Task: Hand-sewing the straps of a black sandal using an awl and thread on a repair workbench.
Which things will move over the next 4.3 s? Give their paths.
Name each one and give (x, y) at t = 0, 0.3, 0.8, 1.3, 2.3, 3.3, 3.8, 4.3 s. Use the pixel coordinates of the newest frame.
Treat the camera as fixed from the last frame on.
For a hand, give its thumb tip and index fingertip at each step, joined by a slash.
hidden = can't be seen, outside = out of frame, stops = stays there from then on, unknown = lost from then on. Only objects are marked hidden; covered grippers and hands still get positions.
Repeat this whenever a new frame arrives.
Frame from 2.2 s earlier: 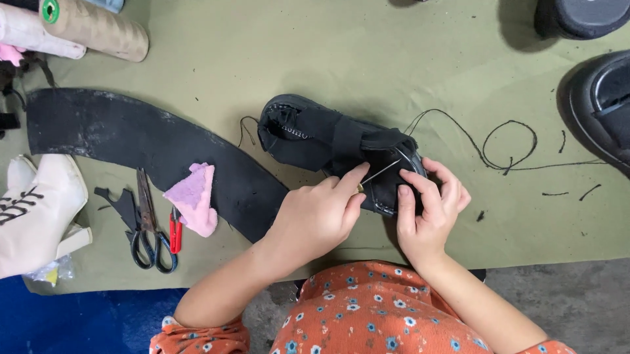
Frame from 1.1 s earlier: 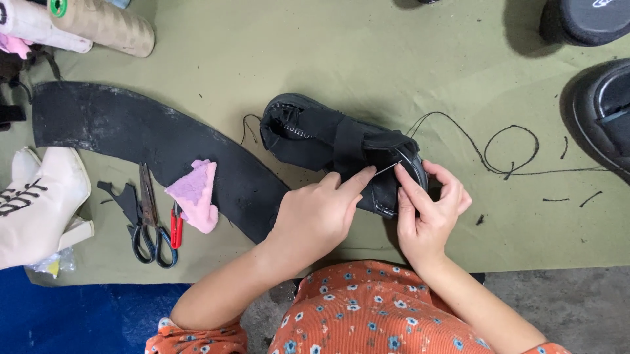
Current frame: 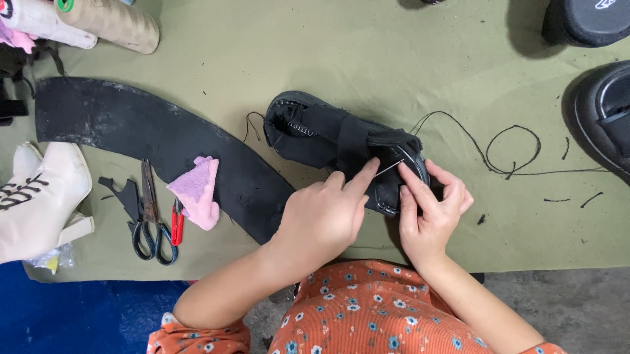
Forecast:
black sandal: (345, 148) (347, 148) (346, 142) (346, 137) (349, 120) stops
wooden-handled awl: (362, 184) (368, 185) (374, 181) (382, 179) (384, 165) (391, 159) (389, 163) (395, 156)
left hand: (358, 195)/(373, 164) (358, 197)/(362, 166) (365, 198)/(361, 172) (375, 194)/(369, 177) (370, 184)/(375, 164) (388, 161)/(383, 173) (378, 177)/(376, 173) (393, 166)/(380, 168)
right hand: (404, 187)/(404, 167) (398, 176)/(430, 160) (382, 177)/(425, 160) (386, 171)/(425, 159) (385, 171)/(426, 152) (384, 168)/(426, 155) (386, 173)/(427, 153) (389, 174)/(425, 154)

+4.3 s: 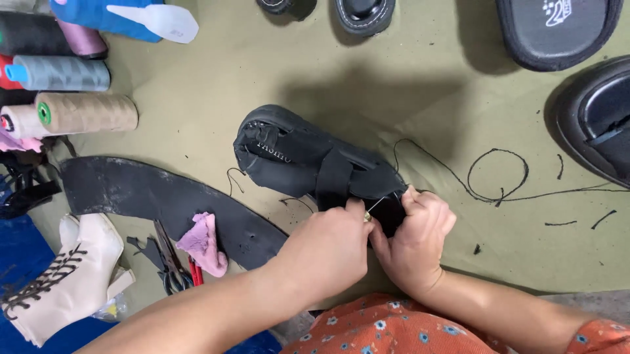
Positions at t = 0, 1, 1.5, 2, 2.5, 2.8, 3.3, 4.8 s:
black sandal: (321, 168) (321, 195) (299, 246) (296, 260) (274, 250) (275, 246) (256, 258) (271, 251)
wooden-handled awl: (366, 215) (354, 242) (326, 285) (324, 289) (295, 280) (294, 283) (268, 300) (302, 296)
long black thread: (469, 183) (469, 183) (469, 183) (469, 183) (365, 137) (374, 166) (405, 183) (463, 171)
left hand: (364, 228)/(354, 228) (358, 253)/(345, 259) (330, 297)/(328, 292) (328, 306)/(318, 291) (297, 293)/(296, 296) (294, 294)/(294, 297) (267, 310)/(273, 306) (308, 302)/(290, 315)
right hand: (373, 220)/(407, 194) (365, 241)/(402, 203) (351, 286)/(349, 238) (359, 291)/(359, 247) (357, 258)/(342, 200) (335, 211)/(323, 189) (413, 224)/(409, 230) (366, 271)/(366, 257)

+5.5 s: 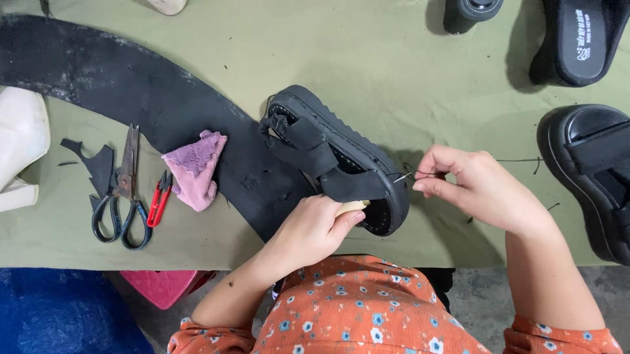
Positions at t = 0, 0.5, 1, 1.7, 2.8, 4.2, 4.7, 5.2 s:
black sandal: (336, 157) (339, 156) (349, 147) (356, 143) (368, 142) (337, 168) (332, 170) (332, 165)
wooden-handled awl: (355, 206) (356, 203) (375, 186) (389, 166) (390, 173) (378, 197) (375, 209) (355, 206)
long black thread: (472, 162) (483, 163) (491, 182) (485, 176) (489, 175) (476, 182) stops
left hand: (359, 213)/(332, 224) (363, 210)/(339, 224) (383, 183)/(370, 207) (401, 178)/(374, 156) (408, 180)/(389, 150) (396, 205)/(378, 173) (391, 219)/(385, 184) (375, 187)/(379, 170)
right hand: (417, 186)/(424, 187) (421, 195)/(431, 202) (415, 192)/(425, 152) (409, 155)/(419, 149) (418, 155)/(428, 153) (392, 174)/(402, 161) (392, 175)/(400, 156) (392, 174)/(398, 153)

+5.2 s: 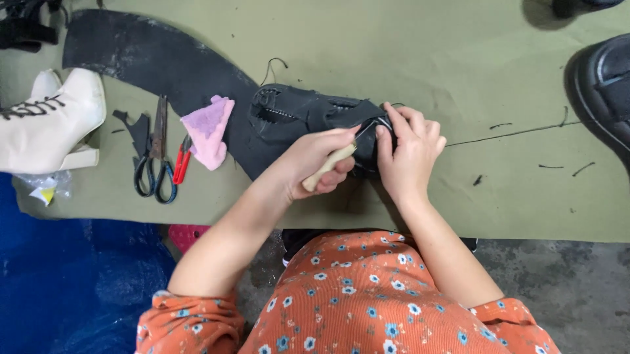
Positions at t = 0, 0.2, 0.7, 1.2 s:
black sandal: (318, 120) (322, 116) (327, 104) (321, 110)
wooden-handled awl: (337, 159) (327, 152) (324, 137) (321, 129)
long black thread: (482, 139) (483, 140) (482, 130) (466, 115)
left hand: (353, 137)/(366, 124) (345, 134)/(361, 126) (343, 117)/(359, 119) (334, 109)/(359, 110)
right hand: (380, 129)/(387, 107) (382, 129)/(387, 107) (380, 126)/(384, 102) (377, 119)/(382, 94)

